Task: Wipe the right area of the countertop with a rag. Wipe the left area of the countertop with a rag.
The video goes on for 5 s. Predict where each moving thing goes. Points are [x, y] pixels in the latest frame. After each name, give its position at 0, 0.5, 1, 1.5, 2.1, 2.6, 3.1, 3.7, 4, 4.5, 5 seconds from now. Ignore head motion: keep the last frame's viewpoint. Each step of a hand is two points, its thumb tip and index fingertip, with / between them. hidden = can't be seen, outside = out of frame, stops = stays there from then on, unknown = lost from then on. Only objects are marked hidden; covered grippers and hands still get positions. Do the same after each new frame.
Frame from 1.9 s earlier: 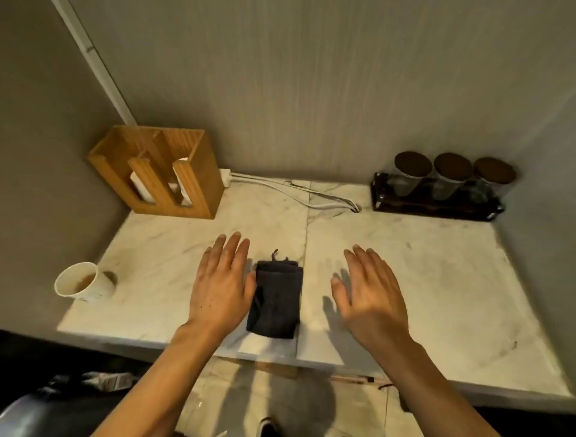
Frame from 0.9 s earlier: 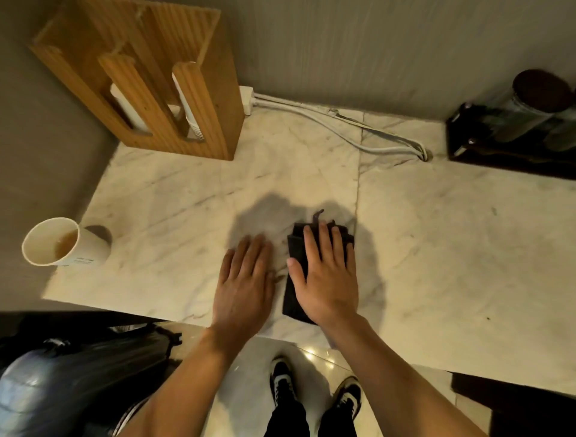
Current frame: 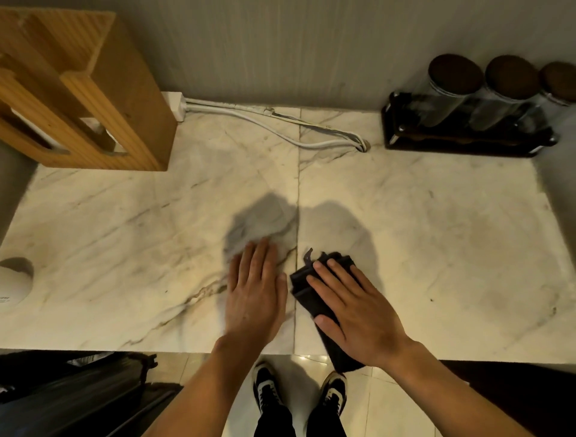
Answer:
dark folded rag: [331, 309] [342, 243] [352, 202] [384, 198] [398, 261] [411, 308] [422, 316] [428, 256] [423, 222] [434, 187] [458, 203]
left hand: [280, 272]/[269, 244] [298, 272]/[286, 243] [299, 271]/[287, 242] [299, 270]/[287, 241] [301, 271]/[289, 239] [303, 271]/[288, 240] [367, 276]/[354, 243] stops
right hand: [317, 310]/[313, 273] [326, 240]/[323, 210] [330, 188]/[345, 164] [363, 184]/[391, 163] [377, 248]/[411, 226] [385, 299]/[409, 266] [409, 316]/[416, 281] [415, 266]/[413, 229] [407, 225]/[411, 194] [419, 178]/[432, 160] [442, 196]/[465, 180]

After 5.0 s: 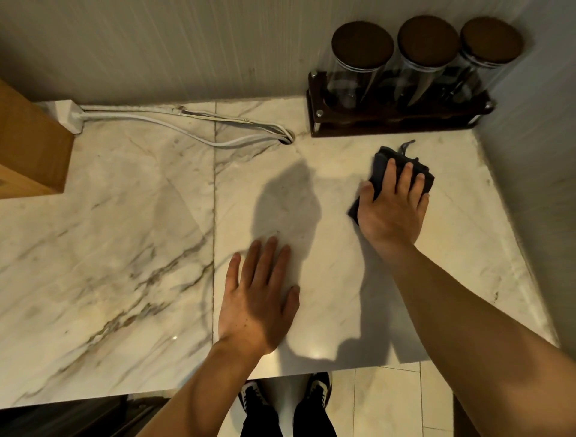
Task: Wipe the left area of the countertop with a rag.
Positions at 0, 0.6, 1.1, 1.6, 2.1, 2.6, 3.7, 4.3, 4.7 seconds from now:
dark folded rag: [392, 190] [413, 287] [442, 323] [461, 313] [447, 278] [425, 215] [463, 196] [498, 282] [511, 314]
left hand: [291, 286]/[281, 250] [294, 286]/[282, 247] [296, 289]/[283, 249] [295, 287]/[282, 249] [295, 287]/[281, 250] [331, 272]/[320, 240] [338, 273]/[324, 239] stops
right hand: [372, 185]/[396, 163] [387, 280]/[419, 257] [416, 325]/[427, 284] [445, 329]/[438, 284] [433, 296]/[422, 253] [408, 218]/[409, 185] [453, 188]/[477, 169] [489, 273]/[516, 255] [502, 308]/[533, 291]

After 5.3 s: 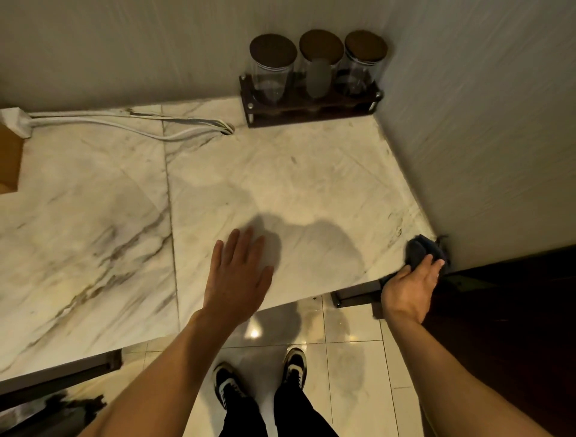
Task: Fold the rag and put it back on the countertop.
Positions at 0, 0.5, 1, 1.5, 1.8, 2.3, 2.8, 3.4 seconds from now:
dark folded rag: [419, 261] [366, 329] [328, 346] [286, 340] [234, 337] [140, 312] [121, 276] [126, 276]
left hand: [268, 266]/[256, 237] [271, 295]/[261, 258] [290, 298]/[286, 287] [254, 320]/[261, 303] [200, 337]/[211, 309] [95, 332]/[109, 314] [96, 310]/[98, 300] [103, 309]/[95, 315]
right hand: [409, 266]/[431, 255] [382, 324]/[373, 312] [342, 327]/[314, 329] [313, 305]/[287, 316] [263, 340]/[252, 317] [179, 286]/[169, 256] [135, 238]/[118, 213] [145, 228]/[135, 210]

